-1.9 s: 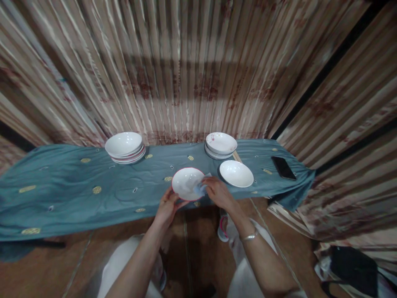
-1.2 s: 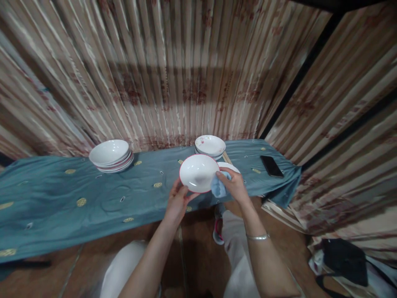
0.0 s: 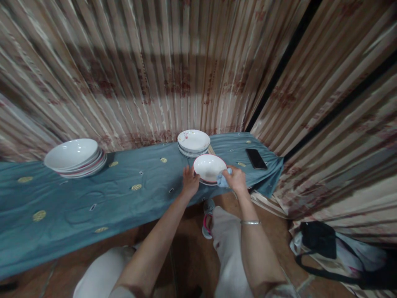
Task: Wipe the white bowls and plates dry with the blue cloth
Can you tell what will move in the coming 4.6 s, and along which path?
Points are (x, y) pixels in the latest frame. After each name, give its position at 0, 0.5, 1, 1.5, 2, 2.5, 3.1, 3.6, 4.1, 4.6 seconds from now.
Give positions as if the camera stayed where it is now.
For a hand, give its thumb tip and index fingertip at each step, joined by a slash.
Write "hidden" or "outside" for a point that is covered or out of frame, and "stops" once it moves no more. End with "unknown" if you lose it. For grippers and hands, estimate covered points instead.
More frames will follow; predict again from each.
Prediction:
blue cloth: (223, 179) (224, 179) (223, 179) (226, 179) (179, 199) (123, 190) (101, 170) (97, 167) (129, 176) (164, 175)
white bowl with red flower pattern: (71, 155) (71, 155) (71, 155) (71, 155) (71, 155) (71, 155) (71, 155) (70, 158) (97, 159) (140, 178)
left hand: (199, 174)/(199, 166) (201, 175)/(196, 165) (200, 175)/(194, 165) (199, 177)/(190, 168) (156, 182)/(147, 176) (101, 179)/(105, 176) (80, 190)/(81, 186) (87, 187)/(88, 182) (70, 183)/(91, 176) (129, 185)/(131, 181)
right hand: (225, 170)/(224, 167) (225, 171)/(224, 167) (224, 171)/(224, 169) (227, 169)/(228, 167) (176, 182)/(172, 182) (115, 178)/(110, 181) (93, 158)/(100, 158) (92, 153)/(96, 154) (121, 159)/(120, 156) (159, 165)/(164, 158)

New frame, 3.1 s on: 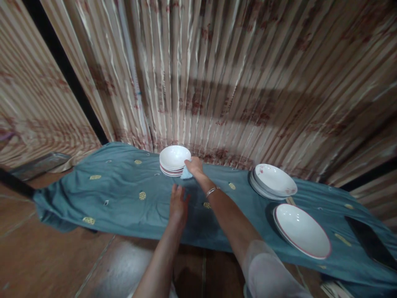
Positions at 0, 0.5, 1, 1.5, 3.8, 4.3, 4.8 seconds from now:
blue cloth: (186, 172) (186, 169) (217, 192) (252, 207) (229, 219) (229, 198) (238, 205)
white bowl with red flower pattern: (175, 157) (175, 157) (201, 168) (228, 200) (235, 211) (239, 212) (241, 216)
left hand: (179, 187)/(176, 182) (183, 186)/(181, 181) (182, 181)/(191, 180) (215, 201)/(216, 197) (222, 199)/(222, 206) (229, 205)/(226, 200) (233, 213)/(230, 204)
right hand: (186, 161)/(187, 162) (188, 157)/(188, 158) (217, 174)/(212, 170) (253, 195)/(252, 188) (237, 221)/(227, 220) (232, 207)/(226, 194) (244, 204)/(242, 200)

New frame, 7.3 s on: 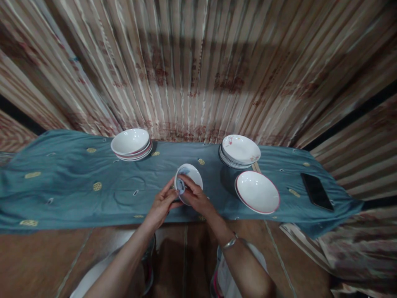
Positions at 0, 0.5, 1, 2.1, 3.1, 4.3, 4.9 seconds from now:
blue cloth: (182, 182) (192, 181) (187, 208) (186, 163) (191, 181) (185, 195) (211, 174)
left hand: (180, 191)/(175, 178) (180, 190)/(174, 178) (179, 189)/(170, 176) (180, 190)/(174, 177) (181, 190)/(175, 177) (178, 184)/(172, 175) (168, 175)/(174, 174)
right hand: (181, 190)/(175, 177) (191, 193)/(186, 193) (191, 205)/(184, 199) (190, 171)/(185, 162) (192, 190)/(187, 187) (187, 199)/(178, 192) (208, 175)/(199, 174)

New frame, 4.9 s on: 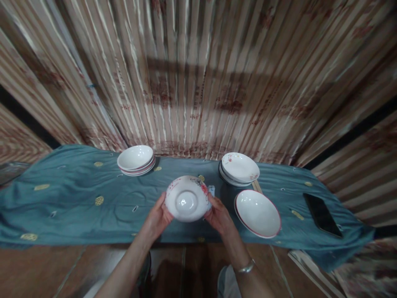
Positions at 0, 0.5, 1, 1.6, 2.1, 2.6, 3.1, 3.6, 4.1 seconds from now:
blue cloth: (211, 192) (201, 186) (175, 190) (197, 201) (208, 186) (190, 188) (182, 195) (197, 200) (185, 207)
white bowl with red flower pattern: (187, 199) (181, 198) (178, 202) (179, 200) (192, 203) (186, 211) (177, 209) (179, 205) (174, 199)
left hand: (169, 192)/(175, 191) (170, 193)/(175, 194) (166, 195)/(173, 200) (164, 194)/(170, 196) (175, 199)/(181, 199) (181, 205)/(180, 206) (174, 204)/(175, 203) (170, 202)/(170, 201) (163, 196)/(168, 189)
right hand: (207, 194)/(199, 192) (198, 187)/(195, 180) (171, 205)/(164, 190) (198, 193)/(194, 188) (208, 181)/(205, 188) (192, 186)/(188, 182) (184, 195)/(182, 182) (199, 199)/(199, 188) (184, 211)/(192, 194)

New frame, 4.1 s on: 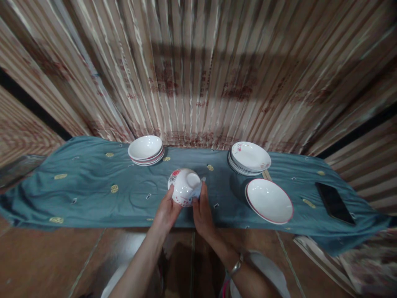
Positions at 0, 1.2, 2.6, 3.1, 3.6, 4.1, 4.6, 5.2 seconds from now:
blue cloth: (196, 194) (201, 185) (209, 182) (205, 191) (183, 202) (188, 196) (205, 182) (219, 183)
white bowl with red flower pattern: (185, 186) (184, 187) (198, 197) (187, 189) (178, 186) (190, 187) (197, 201) (197, 190)
left hand: (174, 183)/(178, 178) (178, 185)/(180, 184) (194, 201)/(197, 197) (175, 186)/(183, 181) (171, 186)/(177, 183) (181, 194)/(186, 191) (188, 198)/(193, 200) (180, 188)/(187, 185)
right hand: (196, 198)/(202, 182) (206, 195)/(198, 187) (212, 182)/(207, 172) (204, 195)/(208, 181) (183, 216)/(189, 196) (188, 210)/(186, 191) (208, 187)/(206, 173) (219, 184)/(211, 178)

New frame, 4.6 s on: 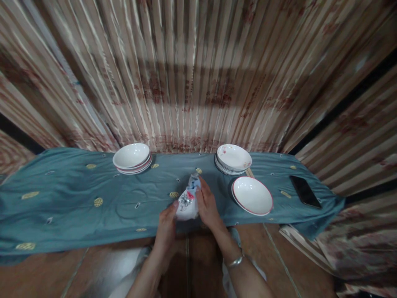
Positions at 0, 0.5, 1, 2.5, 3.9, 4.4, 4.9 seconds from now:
blue cloth: (194, 185) (208, 185) hidden (185, 207) (200, 188) (193, 182) (185, 186)
white bowl with red flower pattern: (188, 204) (187, 193) (184, 192) (177, 191) (186, 198) stops
left hand: (179, 201)/(184, 203) (170, 192)/(177, 189) (169, 193)/(176, 185) (177, 191)/(177, 190) unknown
right hand: (197, 189)/(195, 176) (208, 186)/(200, 181) unknown

